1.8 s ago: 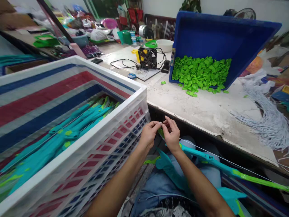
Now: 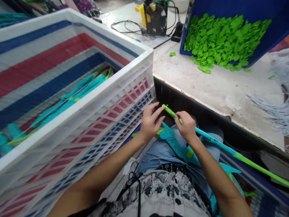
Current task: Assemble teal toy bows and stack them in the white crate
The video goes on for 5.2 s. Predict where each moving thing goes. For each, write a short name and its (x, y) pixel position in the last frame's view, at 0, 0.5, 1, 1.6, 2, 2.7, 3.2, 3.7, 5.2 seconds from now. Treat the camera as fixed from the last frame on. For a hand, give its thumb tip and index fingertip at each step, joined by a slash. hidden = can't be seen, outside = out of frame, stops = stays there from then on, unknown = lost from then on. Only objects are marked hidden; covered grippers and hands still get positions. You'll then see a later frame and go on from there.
teal toy bow with green tips: (210, 139) (207, 144) stops
teal toy bow with green tips: (190, 154) (199, 166) (189, 154) (175, 172) (175, 174) (157, 176) (138, 162) (150, 158) (167, 187)
white bowstring: (169, 162) (168, 162) (170, 183) (140, 188) (144, 183) (135, 177) (125, 168) (139, 154) (160, 185)
left hand: (162, 116)/(164, 109) (151, 159)/(150, 163) (158, 165)/(161, 167) (131, 135)/(134, 136) (134, 131)/(138, 131) (136, 129)/(138, 125) (137, 131)/(137, 126) (142, 124)/(146, 125) (142, 125)/(146, 123)
right hand: (177, 114)/(174, 116) (163, 138)/(157, 137) (148, 135)/(143, 129) (148, 138)/(145, 129) (148, 139)/(146, 129) (147, 139)/(145, 130) (133, 131)/(138, 130) (148, 106)/(151, 105) (143, 121)/(141, 124)

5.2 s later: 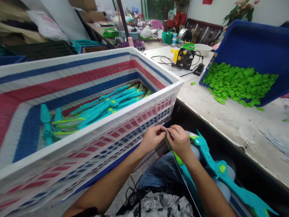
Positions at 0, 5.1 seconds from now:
teal toy bow with green tips: (192, 187) (102, 96)
left hand: (167, 133)/(169, 133) (96, 99)/(100, 98)
right hand: (168, 130)/(165, 133) (151, 96)/(152, 99)

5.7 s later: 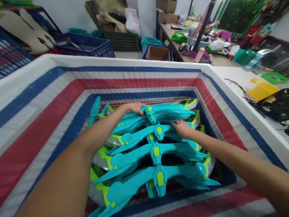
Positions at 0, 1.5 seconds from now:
teal toy bow with green tips: (150, 112) (149, 106)
left hand: (145, 117)/(149, 113) (146, 110)/(146, 104)
right hand: (176, 130)/(171, 124) (168, 125)/(167, 116)

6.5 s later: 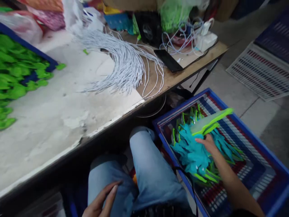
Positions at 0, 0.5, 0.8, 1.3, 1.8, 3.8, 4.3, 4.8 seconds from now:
teal toy bow with green tips: (196, 151) (176, 150) (163, 150) (139, 149) (134, 148) stops
teal toy bow with green tips: hidden hidden hidden (120, 200) (116, 208) (124, 197) stops
teal toy bow with green tips: hidden hidden hidden (148, 147) (163, 177) stops
handful of green plastic caps: hidden hidden hidden hidden hidden outside (9, 142) outside

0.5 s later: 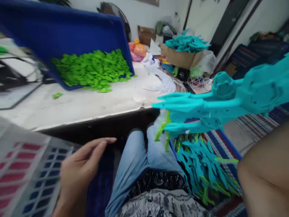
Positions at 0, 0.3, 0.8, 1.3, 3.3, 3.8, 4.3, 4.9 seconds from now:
teal toy bow with green tips: (178, 149) (168, 145) (152, 138) (149, 135) (149, 135) (149, 135) (149, 135) (145, 132)
teal toy bow with green tips: hidden hidden (158, 140) (164, 167) stops
handful of green plastic caps: hidden hidden hidden hidden (106, 85) (107, 99) (107, 99) (111, 98)

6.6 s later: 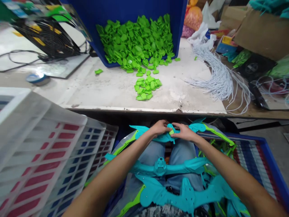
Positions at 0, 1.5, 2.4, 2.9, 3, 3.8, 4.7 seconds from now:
teal toy bow with green tips: (170, 134) (170, 130) (171, 132) (170, 130) (171, 130) (165, 137) (163, 136)
white bowstring: hidden hidden hidden hidden hidden (235, 98) (247, 126)
green plastic cap: hidden (169, 113) (170, 136) (171, 135) (171, 134) (166, 135) (165, 136)
left hand: (171, 129)/(171, 125) (169, 131)/(170, 128) (171, 135)/(170, 129) (171, 134)/(168, 129) (170, 135)/(169, 128) (157, 144)/(169, 139) (223, 152)/(223, 153)
right hand: (170, 136)/(169, 124) (169, 119)/(168, 113) (171, 140)/(169, 136) (169, 135)/(172, 125) (169, 135)/(171, 125) (222, 110)/(218, 110) (236, 151)/(233, 151)

